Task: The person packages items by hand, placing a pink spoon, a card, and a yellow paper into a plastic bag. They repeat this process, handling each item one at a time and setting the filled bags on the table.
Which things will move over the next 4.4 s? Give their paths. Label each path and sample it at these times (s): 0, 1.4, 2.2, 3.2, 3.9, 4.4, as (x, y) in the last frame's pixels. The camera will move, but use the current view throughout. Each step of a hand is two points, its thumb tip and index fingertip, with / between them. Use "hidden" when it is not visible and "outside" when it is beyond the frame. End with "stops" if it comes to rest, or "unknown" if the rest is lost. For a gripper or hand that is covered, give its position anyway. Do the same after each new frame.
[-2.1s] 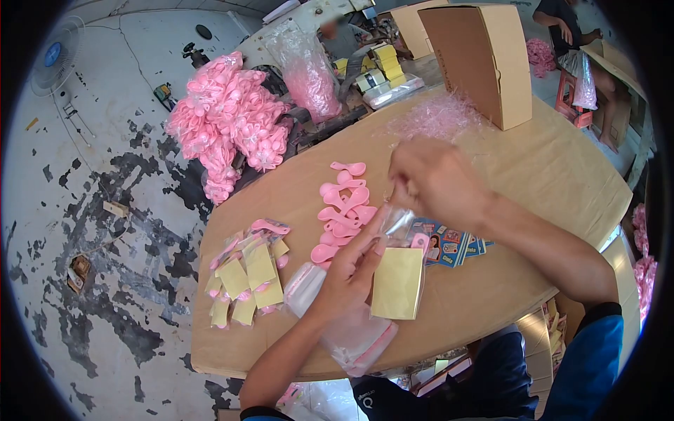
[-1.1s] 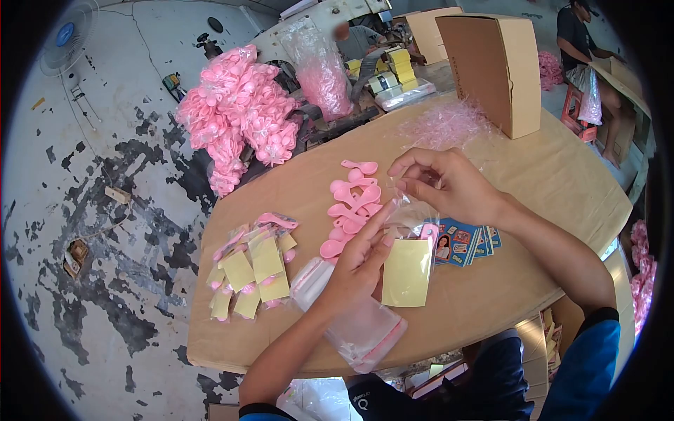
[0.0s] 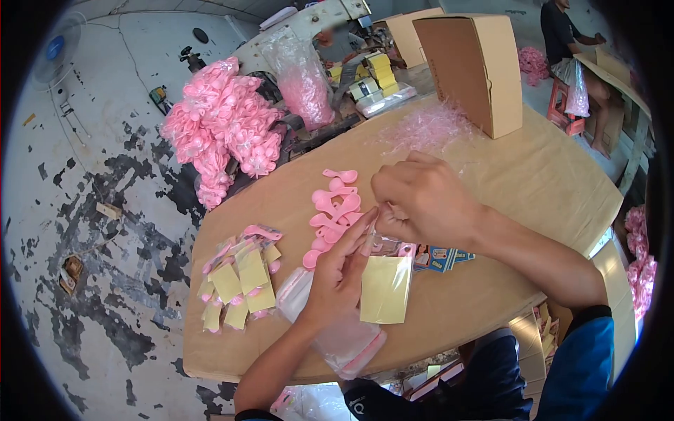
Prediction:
filled clear bag with yellow card and spoon: (385, 282) (371, 267) (373, 260) (376, 266) (251, 238) (267, 242)
clear plastic bag: hidden hidden hidden hidden (320, 324) (343, 339)
left hand: (370, 247)/(368, 213) (339, 224)/(357, 216) (338, 230)/(350, 220) (352, 250)/(340, 249) (230, 213)/(216, 210) (336, 331)/(343, 332)
right hand: (384, 208)/(396, 203) (371, 235)/(370, 230) (382, 217)/(364, 214) (393, 223)/(380, 229) (356, 329)/(376, 305) (364, 302)/(368, 296)

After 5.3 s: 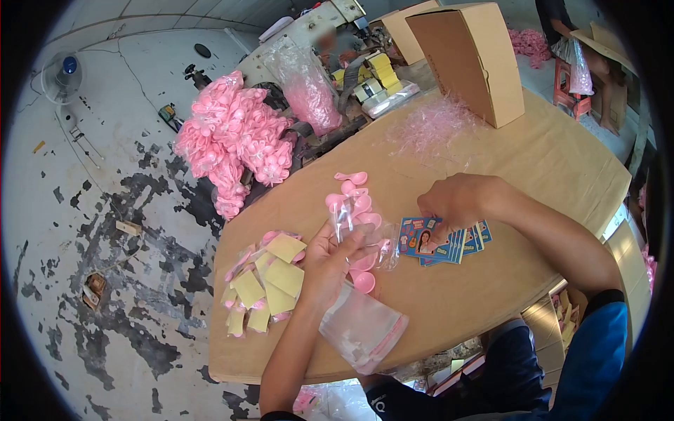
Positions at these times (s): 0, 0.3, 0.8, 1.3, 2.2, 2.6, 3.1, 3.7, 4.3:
clear plastic bag: (360, 234) (332, 229) (316, 228) (299, 232) (336, 240) (343, 243) (287, 241) (293, 233) (292, 232)
blue printed card: (425, 238) (415, 207) (390, 201) (374, 224) (357, 241) (346, 243) (287, 241) (290, 233) (290, 233)
pink plastic spoon: (353, 178) (353, 178) (353, 178) (353, 178) (353, 178) (353, 178) (353, 178) (345, 179) (384, 190)
left hand: (348, 225)/(352, 210) (328, 220)/(338, 204) (342, 224)/(346, 212) (334, 221)/(335, 206) (373, 245)/(368, 222) (352, 240)/(350, 211) (322, 225)/(315, 214) (314, 220)/(311, 213) (315, 222)/(312, 214)
right hand: (431, 252)/(447, 221) (422, 217)/(433, 203) (400, 204)/(404, 200) (387, 227)/(383, 222) (374, 253)/(363, 249) (372, 253)/(353, 237) (399, 217)/(393, 215) (360, 182)/(363, 171) (397, 201)/(404, 198)

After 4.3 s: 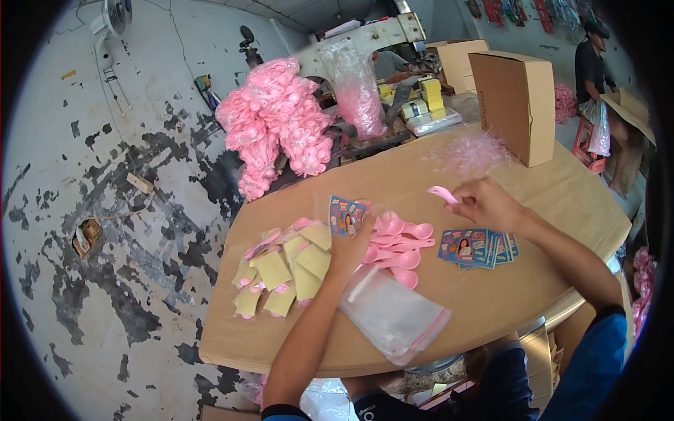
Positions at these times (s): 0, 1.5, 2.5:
clear plastic bag: (347, 217) (402, 244) (483, 149)
blue printed card: (348, 217) (395, 244) hidden
pink plastic spoon: (444, 195) (461, 229) (476, 177)
left hand: (372, 212)/(368, 205) (444, 247)/(428, 217) (410, 219)/(393, 189)
right hand: (453, 206)/(458, 205) (463, 226)/(445, 239) (489, 146)/(490, 143)

